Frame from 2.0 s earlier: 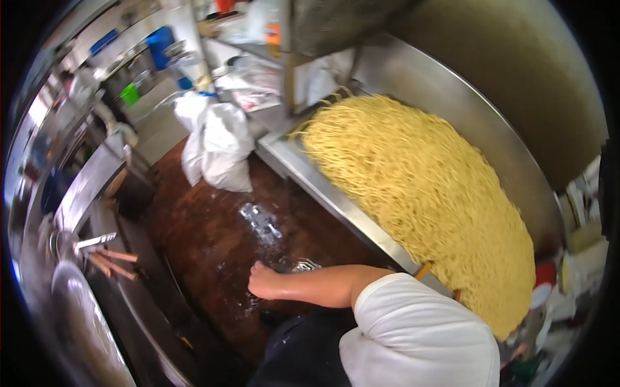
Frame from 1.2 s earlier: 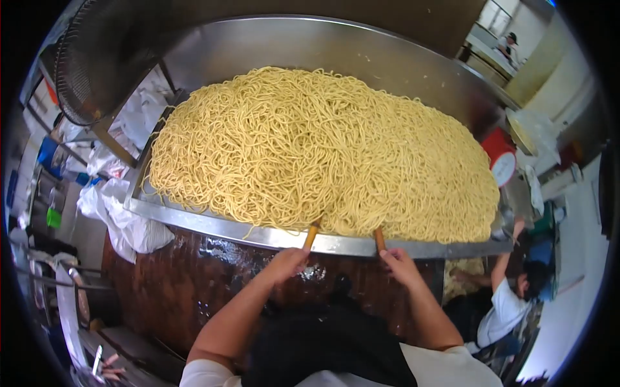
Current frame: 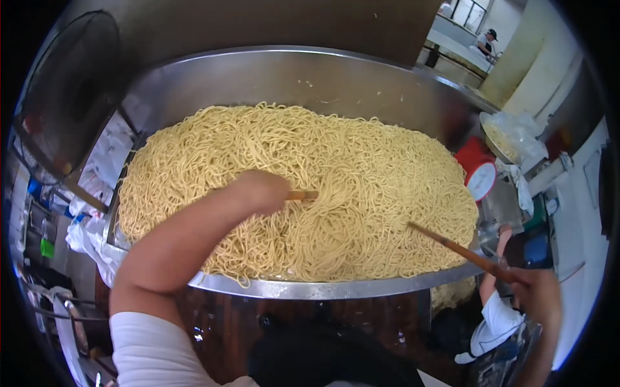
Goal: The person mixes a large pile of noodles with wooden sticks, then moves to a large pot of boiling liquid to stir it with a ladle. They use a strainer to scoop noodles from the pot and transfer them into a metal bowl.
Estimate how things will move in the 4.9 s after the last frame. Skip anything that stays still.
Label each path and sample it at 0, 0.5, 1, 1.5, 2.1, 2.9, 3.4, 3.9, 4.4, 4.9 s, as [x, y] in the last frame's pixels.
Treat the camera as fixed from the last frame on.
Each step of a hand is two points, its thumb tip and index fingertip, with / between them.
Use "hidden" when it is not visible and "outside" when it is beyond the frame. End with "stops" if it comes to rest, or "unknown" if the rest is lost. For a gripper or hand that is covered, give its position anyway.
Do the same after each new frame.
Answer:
light wooden stick with dark bands: [295, 195] [263, 157] [386, 196] [324, 186] [242, 202] [237, 191] [323, 189] [341, 127] [352, 189] [325, 207]
reddish-brown wooden stick: [467, 253] [414, 177] [405, 183] [396, 212] [409, 216] [348, 213] [494, 231] [464, 190] [465, 166] [481, 239]
pile of yellow noodles: [300, 189] [307, 195] [293, 194] [295, 188] [298, 193] [297, 197] [308, 192] [306, 197] [309, 190] [323, 195]
left hand: [276, 202]/[273, 199] [231, 174]/[225, 174] [323, 177]/[321, 174] [337, 218]/[317, 211] [214, 227]/[206, 230] [265, 191]/[257, 186] [344, 187]/[347, 187] [335, 133]/[325, 134] [363, 193]/[362, 191] [312, 213]/[307, 211]
right hand: [516, 288]/[516, 274] [422, 184]/[419, 177] [423, 187]/[424, 188] [414, 226]/[406, 208] [433, 236]/[427, 220] [362, 225]/[361, 211] [541, 271]/[537, 263] [486, 203]/[486, 196] [463, 171]/[469, 172] [508, 254]/[507, 252]

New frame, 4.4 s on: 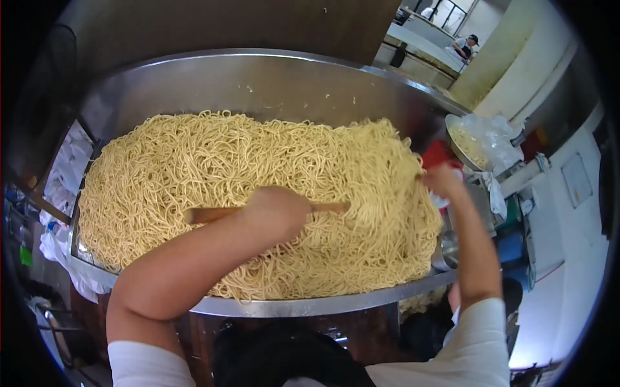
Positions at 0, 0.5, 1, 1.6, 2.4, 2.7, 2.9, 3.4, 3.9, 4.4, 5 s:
light wooden stick with dark bands: [276, 211] [238, 234] [239, 234] [320, 180] [287, 157] [348, 162] [364, 217] [370, 224] [281, 222] [293, 230] [174, 242]
reddish-brown wooden stick: [422, 177] [435, 264] [446, 264] [483, 261] [466, 220] [492, 251] [458, 259] [452, 248] [464, 266] [410, 186] [359, 207]
pile of yellow noodles: [260, 198] [277, 205] [292, 221] [304, 215] [325, 212] [329, 211] [302, 201] [282, 210] [283, 208] [260, 204] [243, 205]
left hand: [289, 214]/[291, 210] [226, 240]/[225, 235] [206, 241]/[201, 235] [332, 184]/[329, 182] [262, 163]/[261, 157] [357, 174]/[351, 175] [374, 226]/[373, 222] [367, 234]/[361, 239] [261, 235]/[250, 241] [318, 226]/[328, 219] [139, 287]/[139, 294]
right hand: [420, 182]/[429, 182] [470, 278]/[469, 274] [503, 299]/[501, 277] [526, 299]/[525, 287] [501, 242]/[502, 236] [521, 276]/[521, 270] [467, 282]/[469, 277] [459, 305]/[463, 292] [495, 303]/[494, 293] [419, 196]/[422, 193] [369, 213]/[369, 206]

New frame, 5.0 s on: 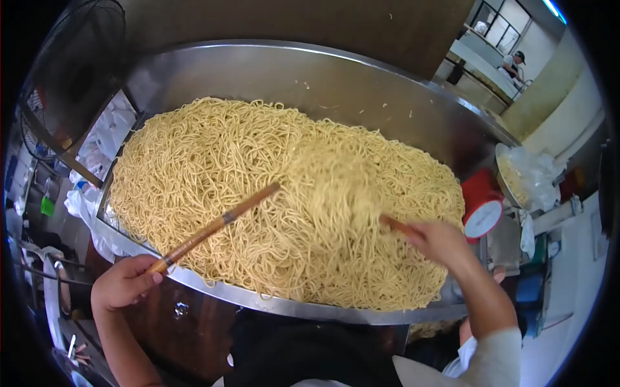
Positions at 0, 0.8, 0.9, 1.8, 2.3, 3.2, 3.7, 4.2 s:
light wooden stick with dark bands: [208, 230] [300, 202] [305, 206] [345, 237] [226, 286] hidden hidden hidden
reddish-brown wooden stick: [400, 226] [467, 269] [455, 223] [441, 212] [447, 320] hidden hidden hidden
pile of yellow noodles: [286, 203] [316, 201] [305, 203] [321, 208] [315, 215] stops
left hand: [164, 269]/[162, 275] [323, 205]/[330, 201] [328, 205]/[340, 198] [386, 251]/[381, 248] [213, 296]/[204, 290] [169, 364]/[168, 357] outside outside
right hand: [409, 235]/[410, 226] [497, 295]/[498, 284] [467, 233]/[466, 231] [448, 223]/[449, 221] [479, 355]/[478, 349] [174, 316]/[166, 293] [115, 341]/[111, 332] [91, 334]/[92, 329]

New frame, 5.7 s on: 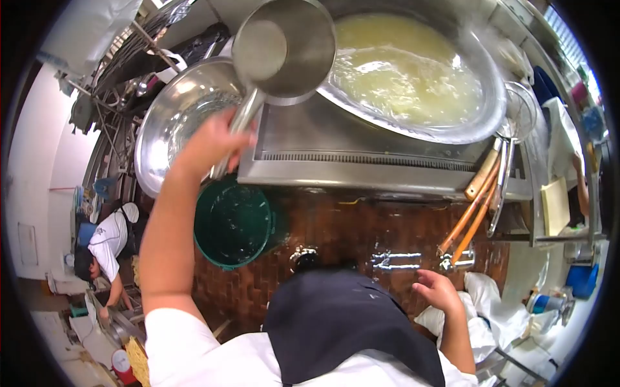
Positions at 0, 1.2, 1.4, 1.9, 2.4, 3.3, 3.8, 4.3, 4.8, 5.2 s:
steel water scoop with handle: [282, 54] [233, 235] [230, 217] [261, 133] [282, 105] [275, 98] [268, 108] [185, 105] [195, 131] [196, 131]
left hand: [256, 138]/[251, 126] [232, 280]/[232, 275] [223, 282]/[228, 274] [260, 205]/[257, 197] [267, 186]/[282, 181] [279, 141]/[286, 139] [257, 155]/[261, 145] [189, 132]/[192, 132] [192, 155]/[198, 154] [194, 141]/[186, 130]
right hand: [417, 285]/[421, 271] [322, 283]/[332, 272] [303, 213]/[306, 219] [305, 127]/[304, 133] [266, 153]/[274, 150] [265, 141]/[278, 142] [301, 112]/[295, 112] [372, 162]/[373, 165] [472, 216]/[474, 219] [500, 191]/[508, 196]

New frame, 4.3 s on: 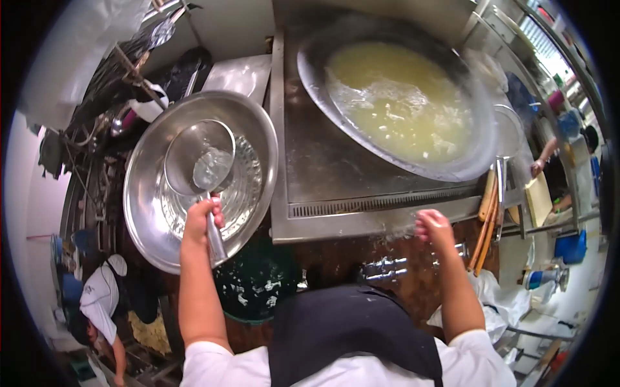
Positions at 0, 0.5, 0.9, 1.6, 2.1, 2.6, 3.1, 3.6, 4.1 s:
steel water scoop with handle: [201, 161] [200, 184] stops
long metal spatula: [502, 184] [502, 184] [505, 181] [500, 184] [503, 179] [553, 186] [515, 183] [452, 152] [417, 95]
left hand: [214, 198]/[217, 196] [202, 213]/[207, 211] [214, 203]/[201, 190] [489, 214]/[481, 208] [478, 220]/[470, 209] [470, 228]/[461, 218] [367, 275]/[361, 267] [299, 224]/[298, 237] [296, 227]/[301, 240]
right hand: [420, 212]/[419, 213] [491, 238]/[493, 239] [505, 210]/[510, 211] [503, 217]/[498, 226] [513, 206]/[513, 202] [569, 226]/[571, 215] [570, 216]/[569, 203] [492, 144]/[490, 146] [431, 93]/[431, 94]

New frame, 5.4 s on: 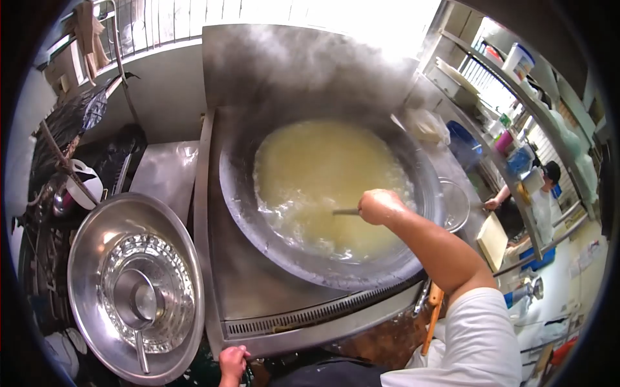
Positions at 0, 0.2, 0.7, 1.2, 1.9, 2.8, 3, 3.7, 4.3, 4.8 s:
long metal spatula: [346, 212] [343, 175] [350, 183] [352, 260] [358, 256] [353, 255] [354, 256] [340, 166] [362, 234] [351, 255]
right hand: [368, 211]/[368, 208] [356, 179]/[356, 178] [373, 193]/[373, 189] [424, 260]/[423, 245] [396, 254]/[396, 244] [405, 248]/[405, 238] [419, 245]/[416, 238] [360, 160]/[361, 159] [398, 244]/[395, 236] [391, 259]/[387, 255]

